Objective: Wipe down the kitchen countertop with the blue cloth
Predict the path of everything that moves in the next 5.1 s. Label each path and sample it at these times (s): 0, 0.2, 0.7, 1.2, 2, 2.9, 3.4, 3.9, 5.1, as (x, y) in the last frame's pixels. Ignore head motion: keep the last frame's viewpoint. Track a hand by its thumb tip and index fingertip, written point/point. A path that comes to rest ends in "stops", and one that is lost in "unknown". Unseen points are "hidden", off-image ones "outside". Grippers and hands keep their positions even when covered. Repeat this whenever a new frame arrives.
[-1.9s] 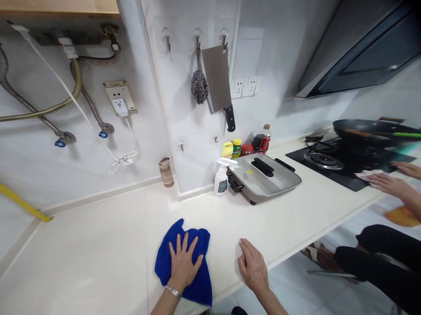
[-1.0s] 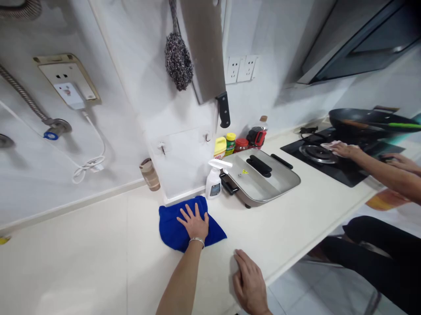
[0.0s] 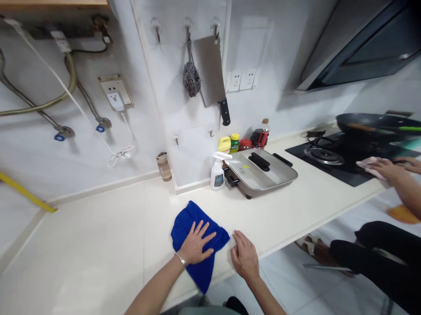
blue cleaning cloth: (197, 241) (180, 253) (182, 252) (213, 245) (214, 251) (204, 223) (191, 230) (180, 238) (197, 242)
left hand: (211, 251)/(216, 234) (189, 270)/(201, 255) (197, 256)/(196, 237) (233, 262)/(232, 240) (200, 233)/(198, 225) (168, 224)/(167, 221) (172, 237)/(184, 239) (166, 243)/(169, 250) unknown
right hand: (236, 247)/(233, 234) (236, 247)/(233, 234) (235, 248)/(233, 235) (235, 248)/(233, 236) (226, 227)/(225, 222) (229, 201)/(226, 189) (203, 197)/(203, 181) (201, 233)/(203, 234) (230, 247)/(232, 243)

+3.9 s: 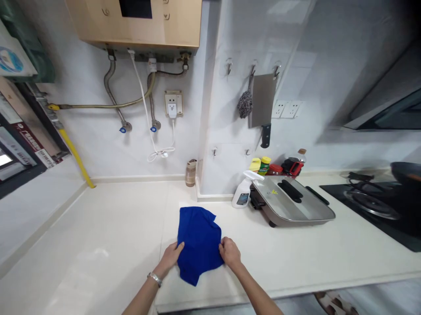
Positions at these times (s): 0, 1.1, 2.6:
blue cleaning cloth: (199, 242) (216, 250) (282, 251)
right hand: (219, 244)/(221, 246) (252, 267)/(253, 265) (265, 244)/(267, 232)

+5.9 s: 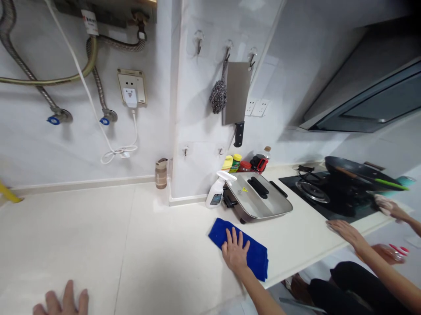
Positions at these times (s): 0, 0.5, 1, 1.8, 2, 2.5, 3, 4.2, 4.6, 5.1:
blue cleaning cloth: (239, 248) (202, 243) (193, 267) (148, 251) (139, 277) (169, 245) (137, 241) (165, 257) (150, 271) outside
right hand: (228, 245)/(228, 230) (187, 243)/(191, 228) (184, 277)/(177, 259) (133, 266)/(133, 245) (134, 301)/(120, 283) (160, 253)/(154, 240) (124, 251)/(122, 236) (165, 275)/(155, 258) (133, 299)/(123, 282) outside

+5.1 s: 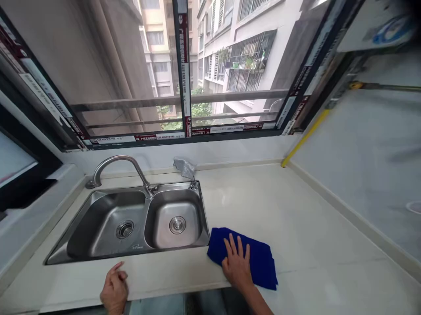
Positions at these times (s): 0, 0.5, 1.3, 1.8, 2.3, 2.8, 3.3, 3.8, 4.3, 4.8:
blue cleaning cloth: (242, 256) (240, 258) (222, 191) (218, 180) (220, 200) (224, 208) (221, 186) (207, 181) (229, 184) (242, 206)
left hand: (115, 272)/(121, 264) (123, 269)/(126, 267) unknown
right hand: (230, 259)/(226, 240) (232, 267)/(222, 248) (213, 193)/(211, 184) (208, 180)/(207, 174) (211, 203)/(209, 193) (216, 210)/(212, 200) (208, 184)/(211, 178) (198, 185)/(197, 185) (220, 183)/(220, 177) (231, 206)/(232, 196)

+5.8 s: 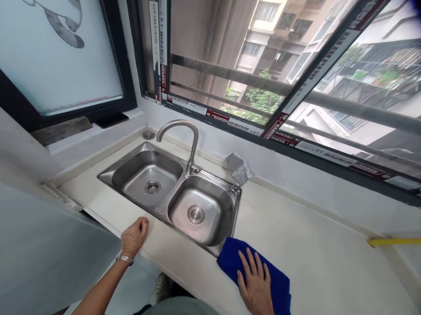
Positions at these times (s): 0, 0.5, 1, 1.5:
blue cleaning cloth: (255, 274) (260, 233) (267, 206) (267, 209)
right hand: (240, 273)/(240, 253) (247, 227)/(249, 215) (253, 197)/(257, 191) (254, 202)/(258, 196)

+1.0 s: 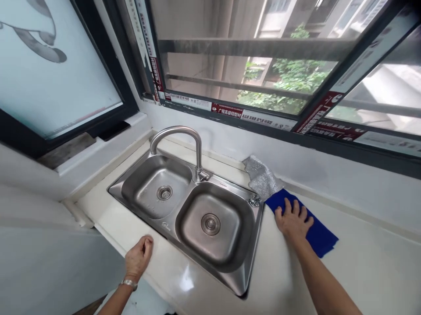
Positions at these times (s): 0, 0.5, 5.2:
blue cleaning cloth: (301, 221) (303, 226) (118, 218)
right hand: (280, 208)/(287, 199) (282, 215)/(288, 206) (108, 222)/(104, 212)

